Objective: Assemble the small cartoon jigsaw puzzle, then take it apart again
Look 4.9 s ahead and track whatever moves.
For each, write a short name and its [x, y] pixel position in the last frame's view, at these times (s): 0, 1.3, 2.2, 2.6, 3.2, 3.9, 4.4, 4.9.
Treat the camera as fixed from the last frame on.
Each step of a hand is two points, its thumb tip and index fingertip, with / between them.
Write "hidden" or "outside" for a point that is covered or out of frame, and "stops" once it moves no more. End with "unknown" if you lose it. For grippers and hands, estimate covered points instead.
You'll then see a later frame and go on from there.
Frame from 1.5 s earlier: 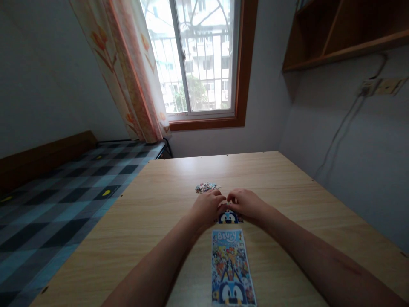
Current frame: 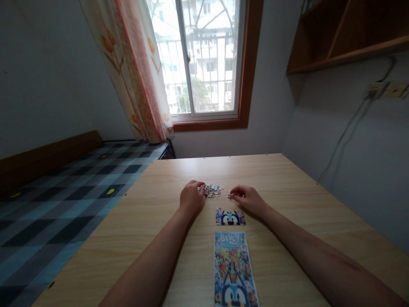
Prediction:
left hand: [204, 186]/[205, 186] [208, 190]/[213, 184] [226, 199]/[221, 209] [221, 200]/[220, 206] [218, 211]/[220, 209] [218, 210]/[219, 210] [206, 198]/[207, 196] [202, 195]/[204, 193]
right hand: [231, 196]/[231, 195] [229, 205]/[228, 207] [234, 188]/[236, 190] [233, 198]/[233, 200] [236, 211]/[232, 211] [233, 216]/[229, 210] [234, 219]/[234, 214] [236, 222]/[232, 213]

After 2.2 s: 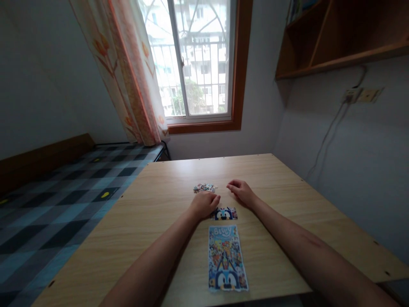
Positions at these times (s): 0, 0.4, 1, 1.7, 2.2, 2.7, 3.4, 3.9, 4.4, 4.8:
left hand: [219, 197]/[214, 207] [214, 198]/[214, 204] [212, 209]/[213, 207] [211, 208]/[213, 207] [201, 197]/[201, 195] [197, 194]/[199, 193] [213, 209]/[215, 210] stops
right hand: [226, 186]/[228, 189] [225, 196]/[225, 198] [228, 208]/[225, 208] [226, 212]/[222, 207] [227, 215]/[226, 211] [228, 218]/[224, 210] [229, 214]/[225, 206] [235, 210]/[231, 209] [241, 210]/[235, 206] [243, 212]/[237, 208]

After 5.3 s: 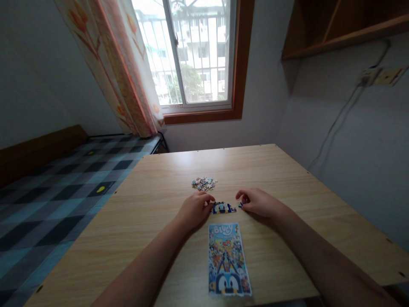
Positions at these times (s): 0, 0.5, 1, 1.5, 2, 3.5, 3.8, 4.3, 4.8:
joined cartoon jigsaw section: [222, 208] [222, 208] [221, 208] [222, 207] [222, 208] [221, 206] [223, 205] [226, 200] [228, 197]
right hand: [244, 206]/[236, 202] [244, 203]/[236, 199] [240, 194]/[234, 192] [246, 207]/[240, 206] [246, 198]/[240, 203] [227, 202]/[224, 202] [228, 200]/[226, 202] [229, 196]/[227, 200] [231, 190]/[231, 196]

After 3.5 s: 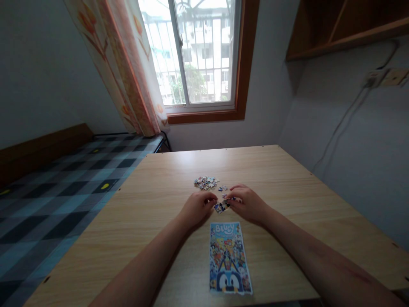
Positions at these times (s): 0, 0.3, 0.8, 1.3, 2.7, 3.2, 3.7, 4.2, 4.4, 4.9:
joined cartoon jigsaw section: [222, 206] [225, 204] [228, 200] [230, 197] [224, 197] [225, 197] [228, 197] [231, 197] stops
left hand: [215, 202]/[217, 203] [211, 199]/[215, 199] [210, 199]/[215, 199] [212, 201]/[215, 204] [221, 199]/[220, 207] [220, 198]/[219, 203] [204, 189]/[203, 195] [215, 204]/[217, 207] [216, 205]/[218, 206] [214, 209]/[219, 210]
right hand: [229, 201]/[226, 202] [230, 200]/[228, 202] [231, 195]/[229, 199] [234, 190]/[233, 195] [226, 196]/[224, 198] [228, 193]/[226, 195] [229, 190]/[226, 192] [232, 204]/[228, 196] [231, 202]/[229, 195] [232, 203]/[231, 198]

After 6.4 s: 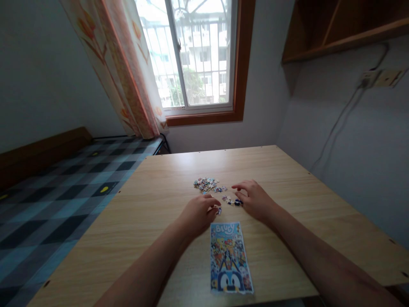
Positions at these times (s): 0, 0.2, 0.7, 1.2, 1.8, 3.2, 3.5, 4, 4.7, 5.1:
left hand: [216, 209]/[221, 208] [218, 213]/[222, 215] [212, 202]/[215, 196] [216, 204]/[219, 202] [224, 208]/[224, 197] [225, 210]/[226, 210] [223, 212]/[226, 209] [221, 209]/[224, 206] [194, 186]/[192, 180] [196, 187]/[194, 180]
right hand: [236, 193]/[232, 191] [238, 205]/[234, 202] [238, 205]/[236, 205] [235, 195]/[231, 193] [245, 206]/[237, 205] [235, 208]/[231, 210] [235, 210]/[232, 211] [234, 207]/[232, 208] [221, 210]/[221, 186] [210, 208]/[211, 181]

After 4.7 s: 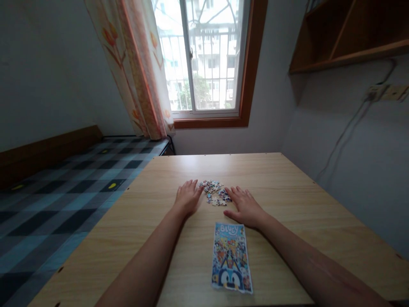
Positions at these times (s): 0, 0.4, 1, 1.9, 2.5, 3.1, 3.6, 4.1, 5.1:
pile of small jigsaw pieces: [215, 193] [213, 192] [203, 189] [215, 188] [216, 189] [214, 187] [213, 186] [210, 188] [204, 191]
left hand: [200, 187]/[197, 181] [201, 188]/[200, 181] [194, 183]/[198, 179] [218, 193]/[214, 180] [220, 190]/[219, 187] [212, 189]/[216, 188] [214, 184]/[217, 181] [215, 189]/[217, 190] [182, 169]/[194, 169]
right hand: [225, 213]/[226, 189] [214, 209]/[216, 183] [200, 196]/[200, 176] [231, 164]/[227, 161] [243, 163]/[239, 162] [226, 168]/[224, 166] [223, 175]/[220, 170] [230, 172]/[226, 170] [208, 197]/[205, 177]

